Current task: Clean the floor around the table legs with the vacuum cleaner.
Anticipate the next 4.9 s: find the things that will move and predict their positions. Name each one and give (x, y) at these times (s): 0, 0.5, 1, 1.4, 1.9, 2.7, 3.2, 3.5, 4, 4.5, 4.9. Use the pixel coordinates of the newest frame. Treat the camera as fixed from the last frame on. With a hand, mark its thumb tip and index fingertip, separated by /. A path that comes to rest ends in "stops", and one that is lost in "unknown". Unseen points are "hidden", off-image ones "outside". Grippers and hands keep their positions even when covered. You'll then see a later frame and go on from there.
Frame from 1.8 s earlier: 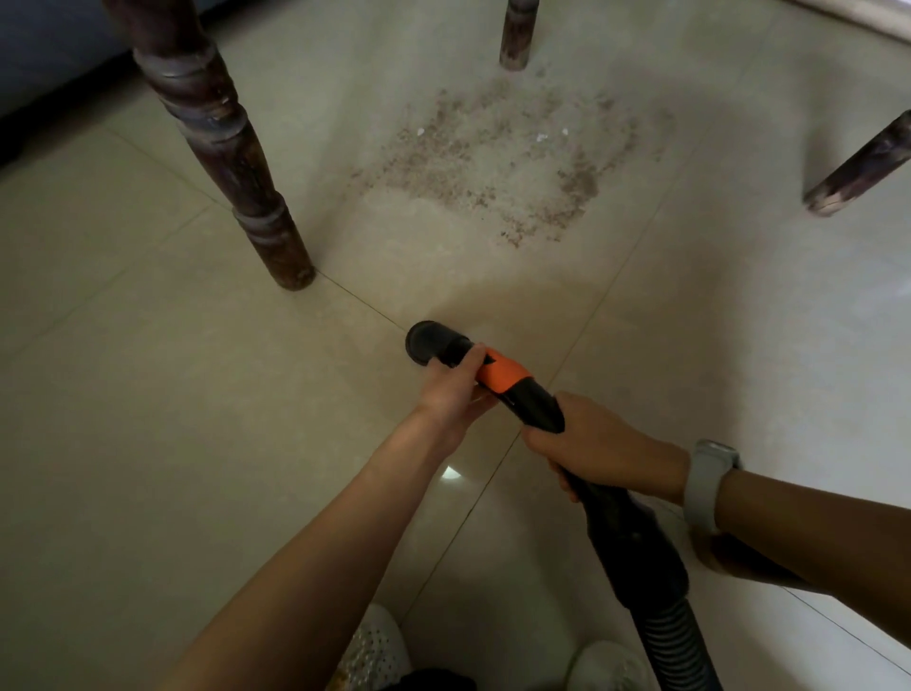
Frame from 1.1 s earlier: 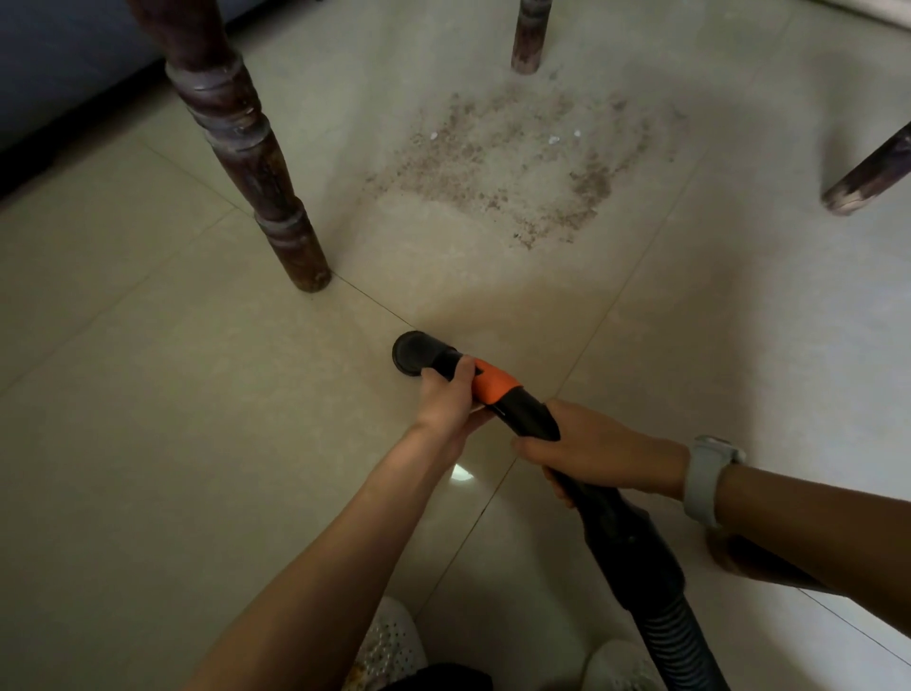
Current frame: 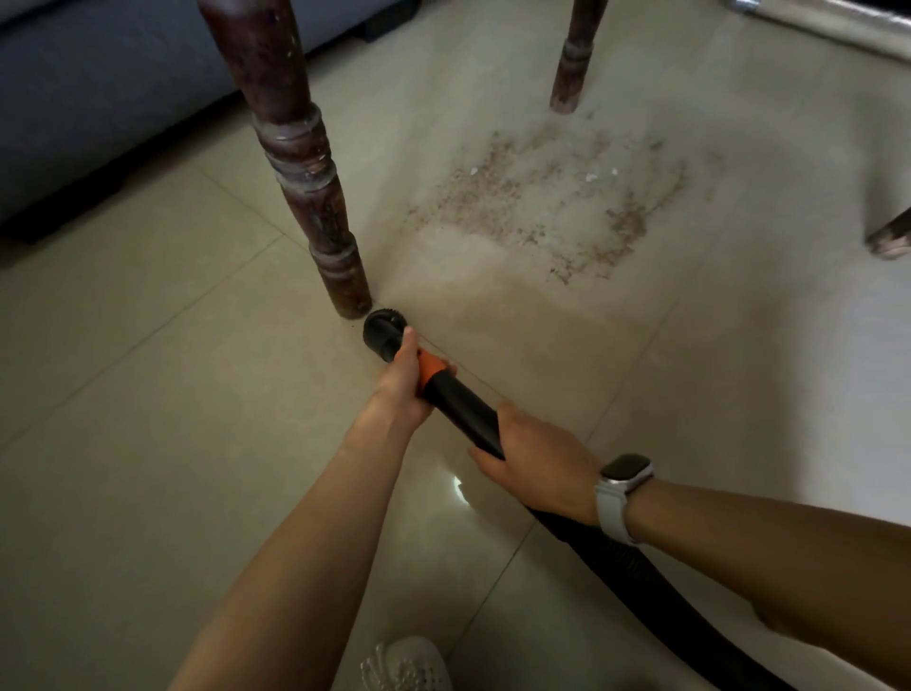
black vacuum hose with orange-trimmed handle and nozzle: (567, 527) (581, 513) (582, 498) (500, 406) (454, 333) (472, 340) (456, 311) (475, 345) (491, 344) (482, 316) (504, 366)
left hand: (426, 326)/(431, 353) (444, 321)/(441, 341) (493, 325)/(502, 347) (438, 276)/(441, 294) (422, 241)/(434, 266) (442, 235)/(456, 261) (429, 207)/(432, 237) (446, 233)/(446, 262) (471, 263)/(476, 282) (464, 230)/(468, 254) (485, 276)/(494, 292)
right hand: (469, 442)/(492, 426) (484, 435)/(515, 427) (501, 413)/(535, 413) (481, 441)/(499, 398) (434, 359)/(464, 340) (444, 368)/(474, 353) (426, 328)/(456, 340) (447, 362)/(468, 383) (468, 365)/(479, 384) (453, 323)/(474, 348) (479, 382)/(500, 387)

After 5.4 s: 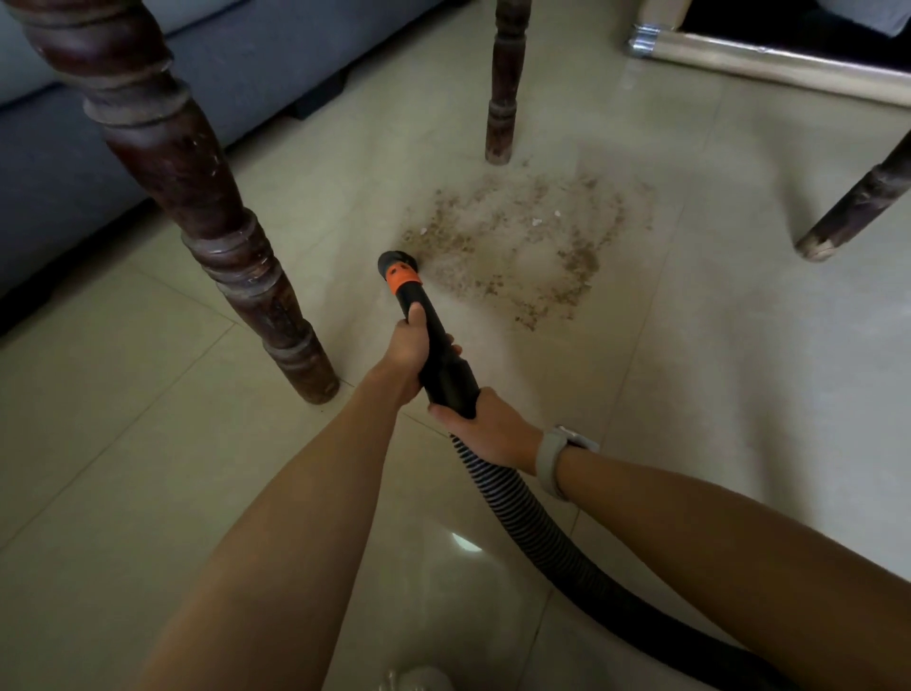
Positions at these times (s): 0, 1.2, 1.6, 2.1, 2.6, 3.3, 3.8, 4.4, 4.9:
black vacuum hose with orange-trimmed handle and nozzle: (451, 386) (469, 531) (517, 522) (515, 510) (492, 515) (522, 499) (558, 485) (537, 451) (587, 442)
left hand: (420, 305)/(431, 324) (490, 426)/(506, 478) (552, 425)/(555, 469) (547, 413)/(548, 459) (523, 422)/(516, 454) (561, 410)/(548, 445) (592, 428)/(578, 443) (557, 403)/(537, 425) (606, 404)/(585, 431)
right hand: (425, 408)/(449, 420) (477, 362)/(477, 380) (542, 358)/(542, 373) (535, 343)/(531, 363) (519, 344)/(503, 375) (556, 333)/(540, 366) (594, 323)/(576, 356) (538, 345)/(541, 363) (588, 339)/(589, 356)

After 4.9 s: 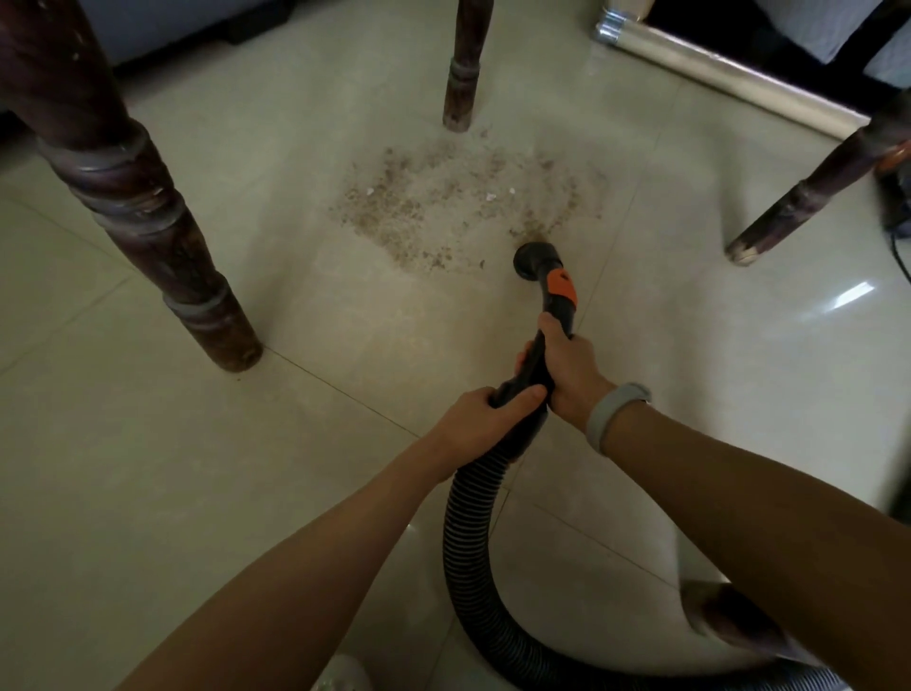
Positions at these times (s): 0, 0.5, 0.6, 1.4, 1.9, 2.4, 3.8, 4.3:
black vacuum hose with orange-trimmed handle and nozzle: (522, 425) (550, 380) (548, 360) (543, 319) (525, 375) (511, 382) (528, 419) (520, 409)
left hand: (544, 388)/(521, 413) (534, 382)/(530, 412) (538, 356)/(529, 390) (536, 324)/(524, 358) (514, 390)/(501, 411) (503, 395)/(486, 411) (522, 442)/(501, 460) (515, 428)/(494, 447)
right hand: (532, 321)/(532, 337) (566, 302)/(556, 322) (573, 284)/(564, 303) (561, 276)/(555, 295) (541, 320)/(530, 341) (529, 321)/(517, 343) (531, 352)/(513, 377) (521, 341)/(504, 368)

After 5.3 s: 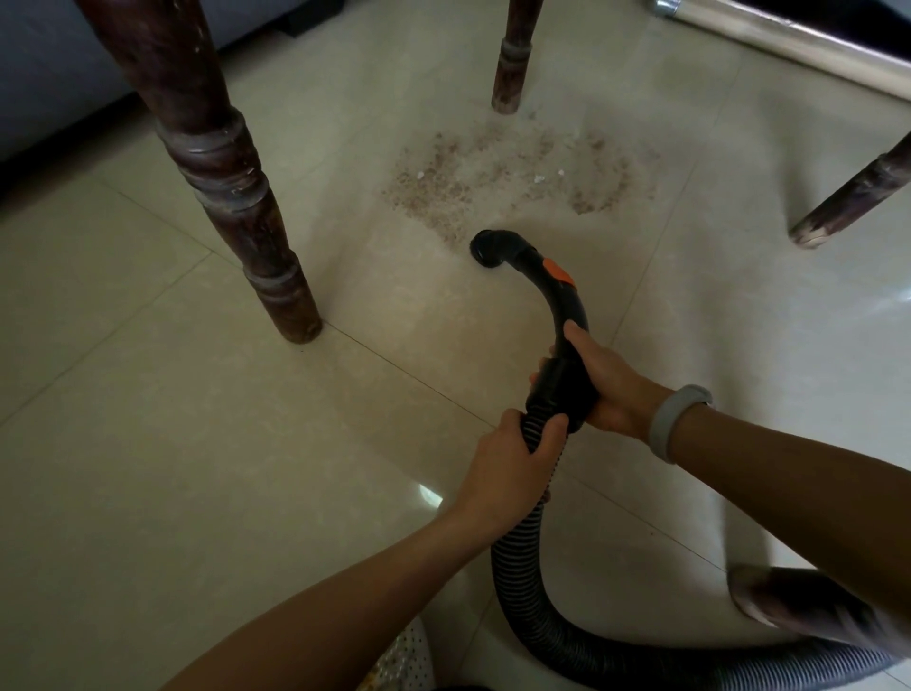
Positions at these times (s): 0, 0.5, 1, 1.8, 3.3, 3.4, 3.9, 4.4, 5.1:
black vacuum hose with orange-trimmed handle and nozzle: (564, 392) (534, 384) (528, 337) (530, 352) (513, 287) (511, 280) (500, 283) (498, 308) (496, 341)
left hand: (562, 412)/(542, 436) (531, 404)/(519, 429) (523, 350)/(510, 379) (524, 366)/(511, 394) (504, 291)/(496, 326) (502, 285)/(494, 322) (489, 288)/(482, 325) (491, 314)/(483, 348) (492, 350)/(484, 385)
right hand: (560, 326)/(542, 356) (529, 318)/(515, 348) (528, 278)/(513, 307) (525, 292)/(513, 319) (516, 237)/(507, 265) (513, 230)/(505, 258) (500, 231)/(492, 261) (495, 253)/(487, 279) (493, 284)/(483, 312)

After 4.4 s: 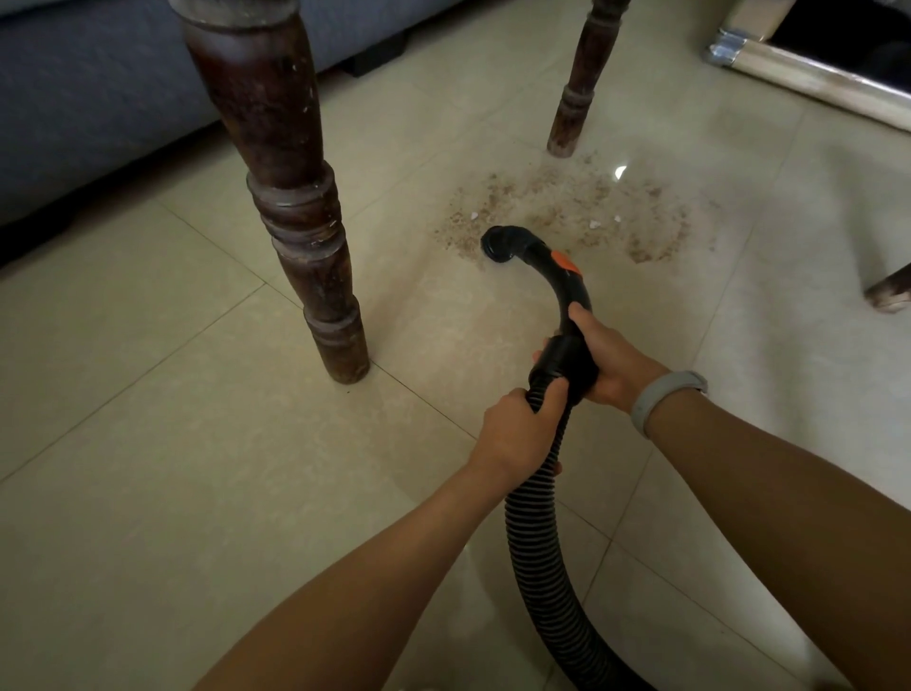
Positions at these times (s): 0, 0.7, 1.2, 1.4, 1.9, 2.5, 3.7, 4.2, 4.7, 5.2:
black vacuum hose with orange-trimmed handle and nozzle: (564, 366) (563, 404) (542, 374) (543, 360) (538, 314) (530, 304) (489, 310) (510, 367) (544, 372) (517, 331)
left hand: (562, 377)/(548, 411) (564, 419)/(551, 454) (537, 385)/(531, 420) (538, 371)/(529, 407) (531, 317)/(520, 359) (523, 306)/(512, 350) (481, 320)/(488, 361) (514, 389)/(519, 427) (544, 389)/(543, 430) (510, 342)/(511, 382)
right hand: (561, 306)/(547, 331) (559, 339)/(545, 369) (538, 312)/(527, 338) (543, 302)/(532, 330) (547, 262)/(537, 292) (534, 256)/(518, 286) (477, 256)/(475, 286) (480, 306)/(486, 340) (528, 307)/(526, 337) (514, 272)/(512, 298)

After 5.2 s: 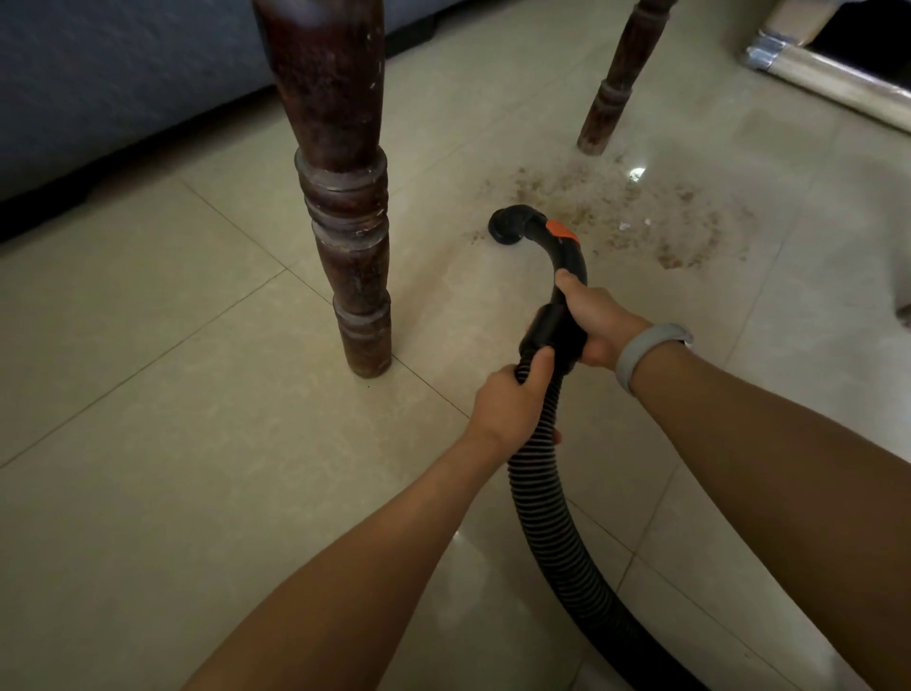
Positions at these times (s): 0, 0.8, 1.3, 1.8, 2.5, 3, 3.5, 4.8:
black vacuum hose with orange-trimmed handle and nozzle: (552, 335) (543, 364) (612, 522) (593, 667) (683, 608) (698, 437) (590, 393) (543, 298)
left hand: (550, 347)/(546, 388) (545, 379)/(541, 417) (517, 526)/(500, 549) (410, 577)/(373, 515) (467, 513)/(447, 479) (630, 446)/(599, 432) (593, 421)/(585, 442) (551, 314)/(553, 359)
right hand: (551, 273)/(544, 300) (522, 296)/(520, 330) (552, 430)/(558, 462) (492, 561)/(515, 541) (581, 499)/(603, 487) (665, 352)/(672, 374) (573, 341)/(575, 357) (528, 249)/(530, 274)

